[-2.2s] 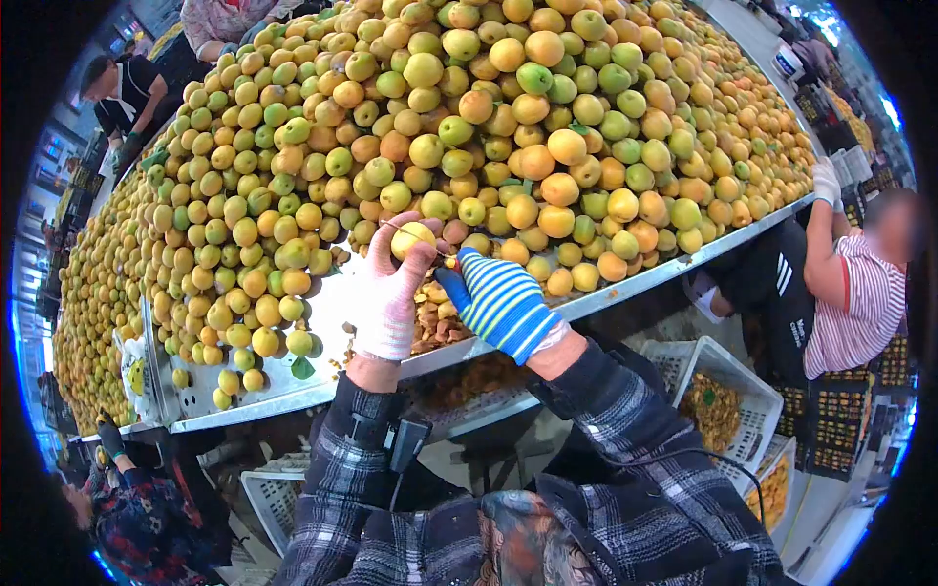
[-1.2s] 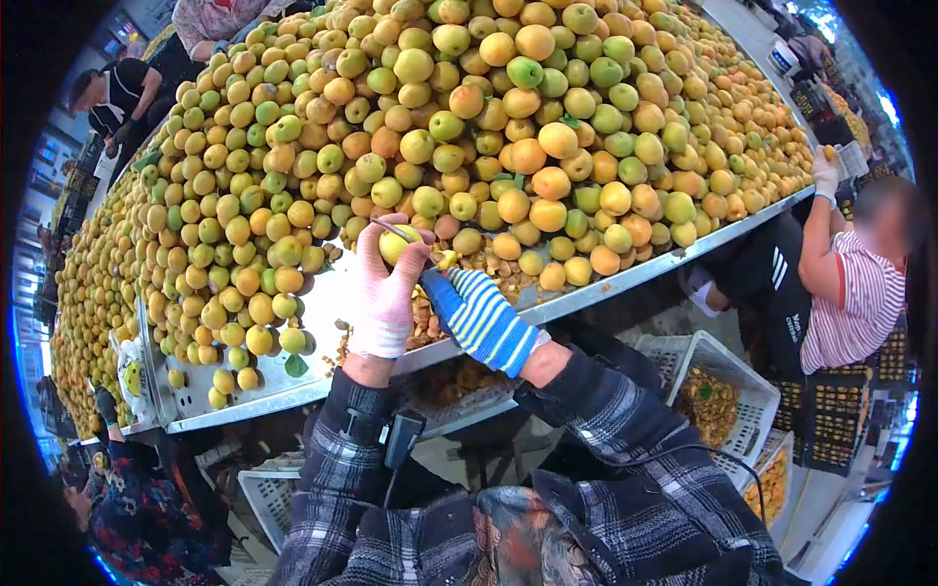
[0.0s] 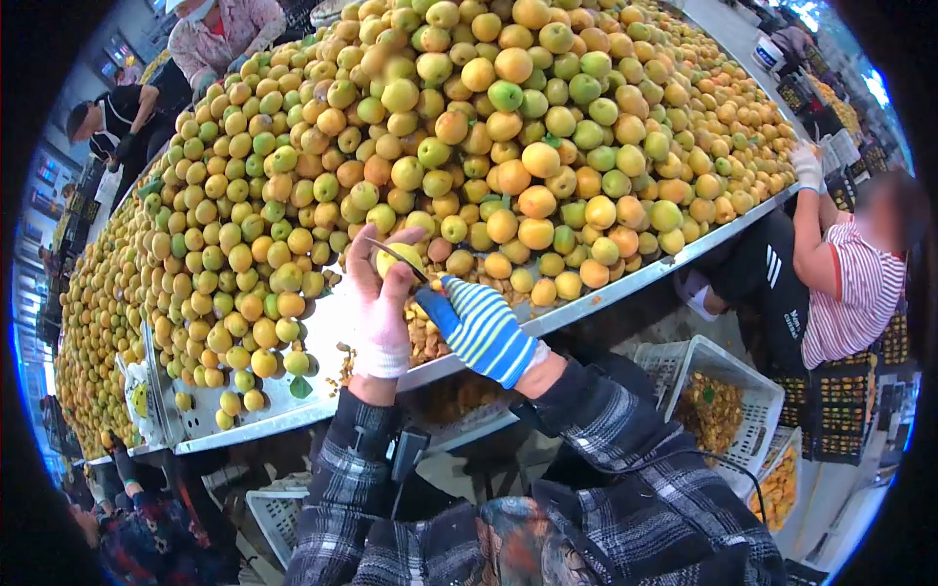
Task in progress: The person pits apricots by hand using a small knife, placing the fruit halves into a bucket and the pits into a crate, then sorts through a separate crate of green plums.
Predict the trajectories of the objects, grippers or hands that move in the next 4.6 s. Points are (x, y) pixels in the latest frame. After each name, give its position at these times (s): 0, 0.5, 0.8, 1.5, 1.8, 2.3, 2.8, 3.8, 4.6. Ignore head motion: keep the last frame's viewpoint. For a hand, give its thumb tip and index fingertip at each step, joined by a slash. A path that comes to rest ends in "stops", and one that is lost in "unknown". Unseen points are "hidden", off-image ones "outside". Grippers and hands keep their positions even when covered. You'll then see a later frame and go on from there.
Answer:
small curved knife with red handle: (422, 280) (441, 253) (425, 265) (456, 242) (449, 239) (451, 229) (454, 242) (530, 209) (547, 202)
yellow-green apricot: (397, 262) (424, 271) (399, 263) (433, 279) (405, 264) (412, 285) (445, 279) (468, 306) (465, 307)
left hand: (402, 269)/(373, 228) (404, 284)/(393, 241) (385, 273)/(408, 268) (449, 284)/(423, 258) (372, 262)/(402, 247) (402, 266)/(420, 261) (453, 291)/(452, 262) (444, 273)/(475, 280) (443, 274)/(471, 281)
right hand: (422, 303)/(434, 298) (426, 283)/(437, 257) (413, 295)/(432, 272) (444, 247)/(433, 256) (436, 255)/(432, 262) (436, 251)/(447, 250) (440, 258)/(465, 255) (481, 206)/(482, 231) (531, 183)/(525, 235)

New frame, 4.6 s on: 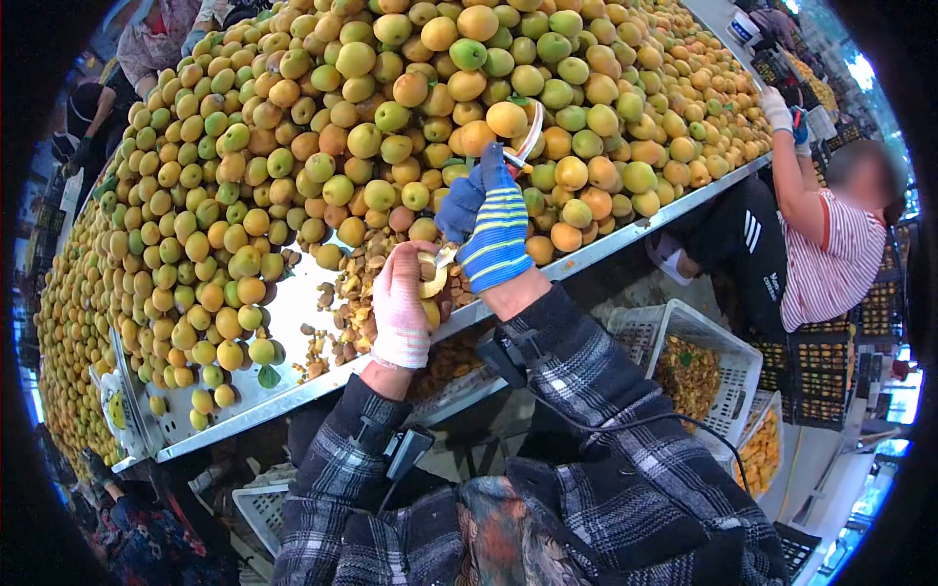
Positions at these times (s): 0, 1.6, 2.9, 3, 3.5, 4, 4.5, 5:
small curved knife with red handle: (516, 161) (434, 213) (492, 180) (474, 190) (499, 164) (495, 154) (372, 288) (373, 321)
yellow-green apricot: (431, 278) hidden (436, 293) (436, 299) (430, 291) (409, 270) (383, 307) (372, 309)
left hand: (405, 243)/(435, 250) (414, 256)/(418, 235) (417, 249)/(446, 259) (419, 250)/(444, 256) (412, 250)/(432, 262) (382, 238)/(419, 243) (361, 248)/(382, 243) (359, 261)/(385, 258)
right hand: (498, 141)/(492, 197) (402, 235)/(423, 216) (436, 178)/(436, 197) (420, 189)/(424, 205) (474, 146)/(476, 198) (449, 160)/(456, 190) (392, 278)/(388, 264) (384, 306)/(373, 280)

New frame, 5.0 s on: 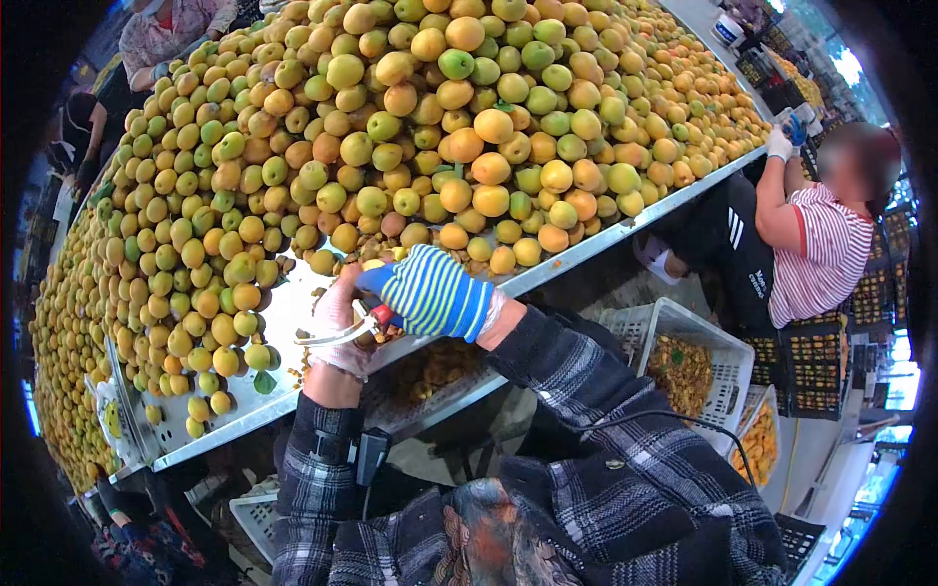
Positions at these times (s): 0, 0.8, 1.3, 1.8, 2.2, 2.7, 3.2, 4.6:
small curved knife with red handle: (368, 321) (480, 112) (498, 44) (711, 189) (763, 352) (754, 477) (714, 506) (633, 550)
yellow-green apricot: (366, 311) hidden hidden hidden (460, 382) (458, 384) (495, 410) (512, 387)
yellow-green apricot: hidden hidden (462, 52) (675, 194) (740, 355) (742, 480) (705, 499) hidden
left hand: (353, 264)/(378, 261) (459, 380)/(450, 371) (458, 381)/(451, 372) (462, 378)/(452, 370) (466, 380)/(456, 373) (464, 382)/(458, 374) (508, 396)/(507, 403) (512, 385)/(506, 404)
right hand: (378, 306)/(368, 281) (442, 125)/(480, 101) (468, 47)/(465, 67) (713, 198)/(645, 206) (747, 360)/(739, 367) (747, 478)/(739, 494) (709, 500)/(696, 510) (634, 541)/(624, 547)

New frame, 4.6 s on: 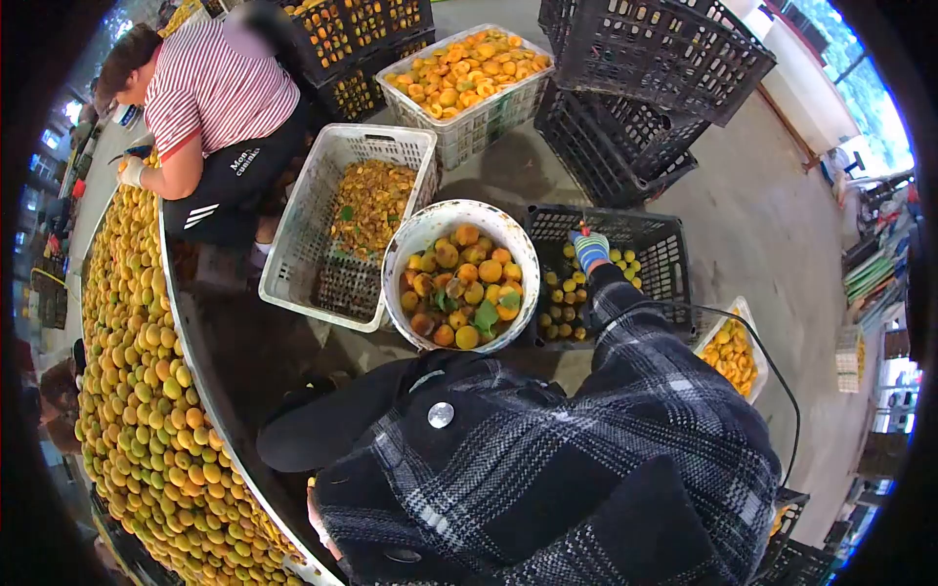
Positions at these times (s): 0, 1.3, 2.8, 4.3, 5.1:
small curved knife with red handle: (583, 229) hidden (552, 318) (537, 241) (416, 181)
yellow-green apricot: (314, 485) (325, 503) (275, 495) (245, 522) (243, 516)
white bucket of apricots: (460, 278) (460, 278) (460, 278) (454, 278) (408, 252)
white crate of pits and scraps: (352, 224) (337, 221) (320, 217) stops
black crate of green plums: (607, 278) (607, 278) (606, 277) (603, 256) (603, 256)
left hand: (316, 481)/(327, 491) (306, 506)/(312, 491) (253, 490)/(264, 484) (228, 516)/(239, 509) (223, 512)/(238, 503)
right hand: (569, 231)/(579, 240) (323, 326)/(329, 319) (536, 331)/(544, 321) (525, 255)/(543, 251) (423, 185)/(432, 180)

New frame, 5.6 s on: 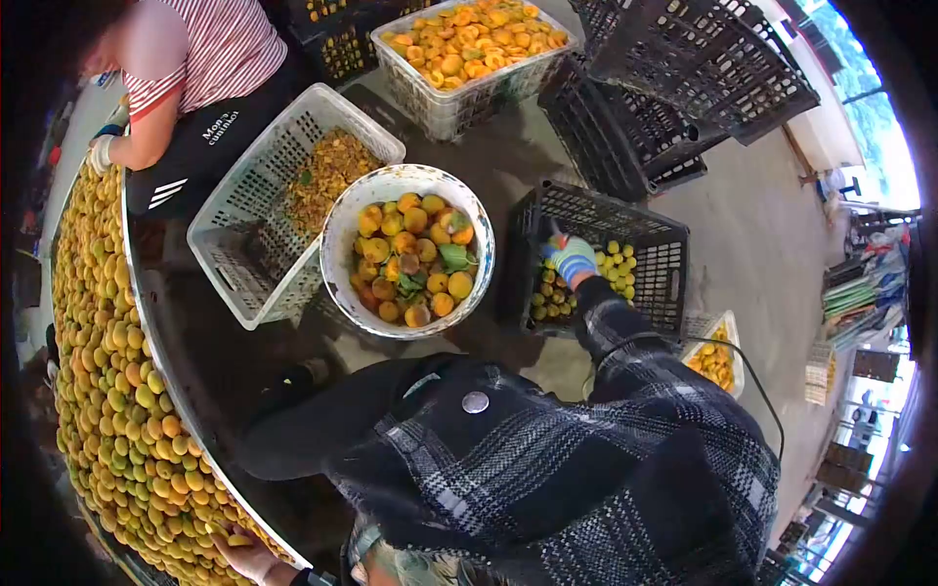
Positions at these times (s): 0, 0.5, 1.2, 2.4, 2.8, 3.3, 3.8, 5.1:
small curved knife with red handle: (558, 239) (544, 245) (523, 171) (486, 139) (417, 144) (297, 293) (311, 253) (241, 281)
yellow-green apricot: (230, 536) (242, 536) (258, 524) (277, 528) (294, 540) (316, 541) (312, 536) (352, 544)
white crate of pits and scraps: (293, 205) (293, 205) (293, 205) (293, 205) (293, 205) (293, 205) (293, 205) (221, 272)
black crate of green plums: (604, 267) (604, 264) (585, 207) (545, 192) (538, 180) stops
left hand: (210, 531)/(220, 518) (220, 533)/(227, 524) (234, 517)/(239, 503) (254, 530)/(259, 519) (270, 541)/(273, 528) (293, 537)/(290, 525) (294, 536)/(295, 526) (333, 546)/(332, 535)
right hand: (542, 247)/(559, 243) (525, 257)/(546, 253) (508, 182)/(517, 170) (479, 147)/(491, 149) (411, 160)/(424, 155) (311, 305)/(319, 281) (319, 267)/(330, 249) (251, 283)/(256, 270)

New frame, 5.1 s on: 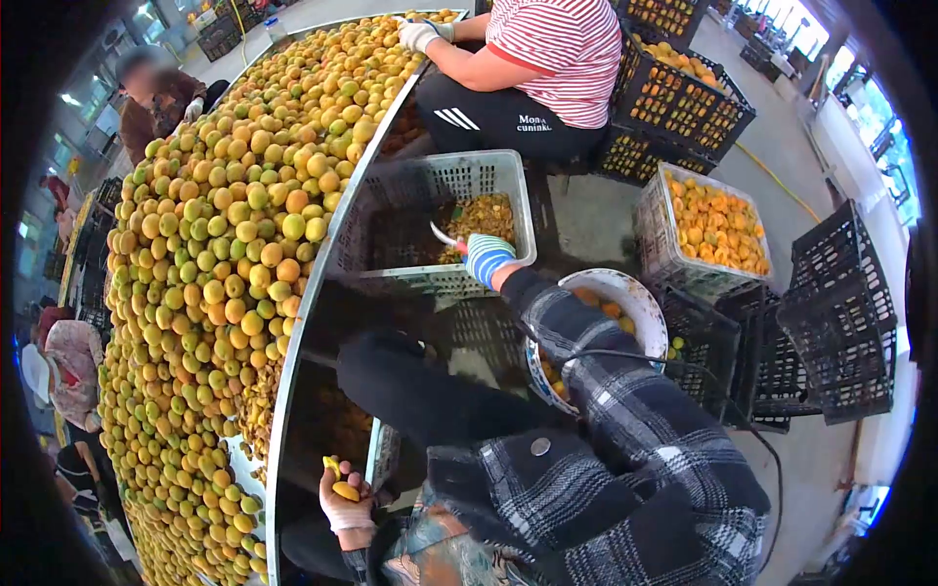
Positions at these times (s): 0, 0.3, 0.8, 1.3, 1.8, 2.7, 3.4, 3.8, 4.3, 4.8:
small curved knife with red handle: (457, 245) (444, 267) (416, 282) (384, 267) (231, 327) (198, 328) (197, 422) (198, 423) (209, 417) (215, 424)
yellow-green apricot: (342, 481) (325, 475) (322, 442) (320, 483) hidden hidden hidden hidden hidden hidden
yellow-green apricot: hidden hidden hidden hidden hidden (206, 352) (197, 440) (197, 436) (198, 438) (191, 435)
left hand: (326, 467)/(332, 460) (309, 461)/(315, 454) (304, 427)/(313, 423) (304, 471)/(310, 463) (309, 475)/(324, 468) (205, 354)/(195, 344) (187, 449)/(193, 426) (184, 441)/(196, 427) (189, 439)/(197, 429) (180, 445)/(189, 425)
right hand: (463, 254)/(473, 249) (457, 265)/(459, 264) (433, 282)/(436, 282) (385, 276)/(399, 265) (236, 345)/(245, 324) (202, 336)/(211, 339) (197, 428)/(207, 419) (198, 430)/(209, 417) (210, 430)/(224, 434) (217, 435)/(227, 426)

